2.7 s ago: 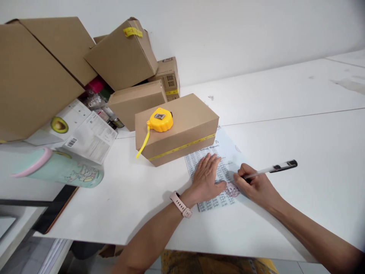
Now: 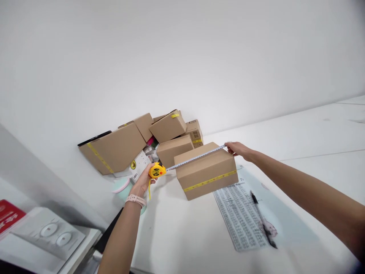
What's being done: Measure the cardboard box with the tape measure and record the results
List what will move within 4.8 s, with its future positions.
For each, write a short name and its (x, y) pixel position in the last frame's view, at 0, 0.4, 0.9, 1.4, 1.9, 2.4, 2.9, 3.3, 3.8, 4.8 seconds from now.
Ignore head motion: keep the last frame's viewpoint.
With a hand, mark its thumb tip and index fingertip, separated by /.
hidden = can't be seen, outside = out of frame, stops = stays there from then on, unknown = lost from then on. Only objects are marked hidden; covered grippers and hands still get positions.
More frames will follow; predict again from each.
yellow tape measure: (157, 171) (165, 168) (165, 169) (190, 162) (214, 163) (217, 162) (218, 164) (228, 164) (338, 219) (332, 212)
cardboard box with yellow tape stripe: (205, 170) (205, 170) (205, 170) (237, 167) (290, 176) (293, 176) (297, 179) (293, 179) stops
left hand: (156, 164)/(159, 167) (164, 162)/(167, 165) (164, 162)/(167, 163) (188, 154)/(192, 155) (216, 153)/(220, 155) (219, 153)/(222, 155) (220, 155)/(223, 156) (243, 164)/(244, 155) outside/(351, 205) outside/(341, 194)
right hand: (224, 145)/(229, 150) (216, 149)/(219, 155) (217, 149)/(220, 154) (254, 145)/(258, 151) (329, 152)/(331, 160) (329, 153)/(331, 162) (327, 154)/(333, 164) (333, 128)/(339, 134) (267, 143)/(275, 144) (268, 144)/(278, 145)

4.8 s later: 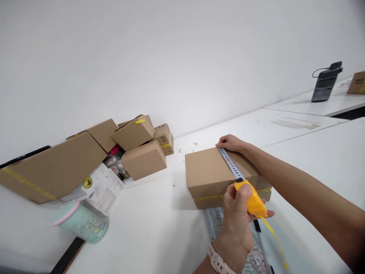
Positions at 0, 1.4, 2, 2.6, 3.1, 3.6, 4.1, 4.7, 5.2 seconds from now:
yellow tape measure: (251, 199) (171, 175) (212, 194) (212, 174) (217, 184) (221, 184) (215, 201) (169, 204) (162, 197)
cardboard box with yellow tape stripe: (225, 177) (229, 167) (215, 165) stops
black and clear pen: (262, 245) (262, 245) (262, 245) (262, 245) (262, 245) (262, 245) (262, 245) (262, 245) (271, 254)
left hand: (253, 185)/(248, 186) (165, 164)/(174, 166) (208, 173)/(221, 182) (206, 158)/(220, 170) (211, 167)/(221, 173) (213, 166)/(224, 172) (220, 196)/(220, 186) (178, 205)/(160, 189) (185, 187)/(173, 169)
right hand: (215, 147)/(222, 147) (239, 138)/(244, 145) (224, 126)/(221, 129) (212, 138)/(212, 139) (212, 141)/(214, 143) (212, 140)/(214, 143) (207, 129)/(212, 138) (248, 225)/(260, 225) (268, 222)/(258, 224)

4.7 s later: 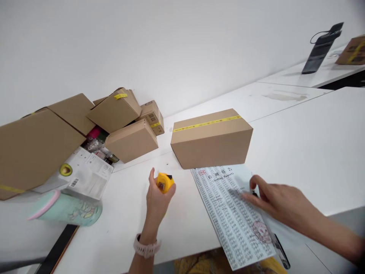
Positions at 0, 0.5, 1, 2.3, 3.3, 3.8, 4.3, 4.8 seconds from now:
yellow tape measure: (164, 183) (157, 176) stops
cardboard box with yellow tape stripe: (211, 139) (211, 139) (213, 136) (201, 127) stops
black and clear pen: (270, 231) (267, 214) hidden (262, 166) (262, 175) stops
pale blue printed report sheet: (241, 213) (241, 213) (241, 213) (217, 178) stops
left hand: (173, 183)/(153, 169) (180, 164)/(165, 147) (203, 153)/(212, 126) (221, 176)/(211, 160) (232, 190)/(216, 168) stops
right hand: (243, 191)/(253, 189) (261, 187)/(250, 189) unknown

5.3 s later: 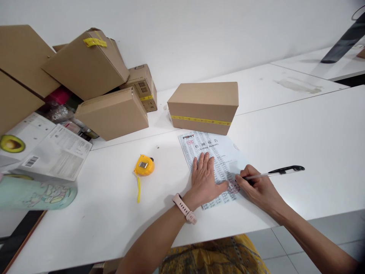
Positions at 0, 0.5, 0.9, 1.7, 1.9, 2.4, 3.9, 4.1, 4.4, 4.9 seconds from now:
cardboard box with yellow tape stripe: (204, 107) (204, 107) (204, 107) (204, 107) (204, 107) (204, 107) (204, 107) (207, 106) (218, 113) (206, 126)
black and clear pen: (269, 174) (269, 172) (270, 174) (271, 173) (273, 172) (273, 172) (218, 174) stops
right hand: (235, 176)/(244, 184) (236, 175)/(244, 183) (236, 175)/(244, 184) (237, 175)/(245, 183) (237, 174)/(245, 183) (238, 174)/(245, 182) (254, 109)/(246, 105) (249, 107)/(238, 102) unknown

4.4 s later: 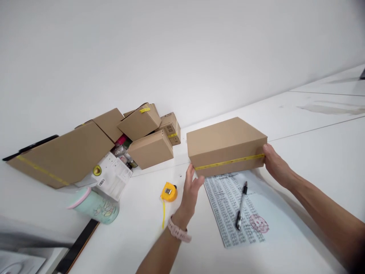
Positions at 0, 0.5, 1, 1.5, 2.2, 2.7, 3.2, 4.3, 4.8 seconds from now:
yellow tape measure: (169, 192) (166, 196) (181, 239) (189, 207) (162, 157) (170, 155) (170, 159) (233, 179) (235, 179)
cardboard box with yellow tape stripe: (226, 147) (214, 158) stops
left hand: (202, 174)/(195, 161) (177, 198)/(163, 183) (176, 213)/(193, 207) (187, 197)/(194, 186) (162, 149)/(167, 150) (169, 147)/(175, 149) (169, 155)/(175, 153) (226, 163)/(230, 170) (226, 166)/(233, 172)

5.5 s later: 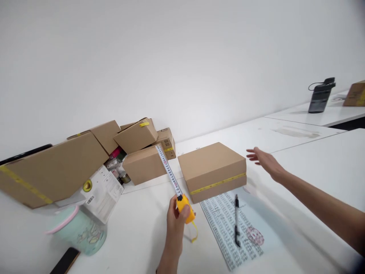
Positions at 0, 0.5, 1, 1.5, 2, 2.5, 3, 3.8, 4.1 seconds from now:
yellow tape measure: (185, 209) (179, 180) (236, 213) (248, 219) (255, 221) (256, 221) (257, 223) (189, 207) (187, 207)
cardboard box with yellow tape stripe: (213, 171) (209, 158) (212, 162) (214, 163) (212, 163) (212, 162) (214, 162) (213, 168) (207, 171)
left hand: (191, 205)/(185, 196) (181, 177)/(181, 175) (243, 212)/(232, 199) (257, 215)/(242, 203) (262, 216)/(248, 206) (263, 217)/(249, 205) (268, 220)/(250, 207) (193, 205)/(186, 195) (190, 202)/(184, 196)
right hand: (252, 143)/(244, 146) (228, 147)/(230, 139) (228, 151)/(233, 138) (225, 152)/(217, 136) (216, 142)/(212, 139) (215, 144)/(206, 141) (216, 144)/(206, 141) (231, 160)/(236, 147) (228, 173)/(231, 159)

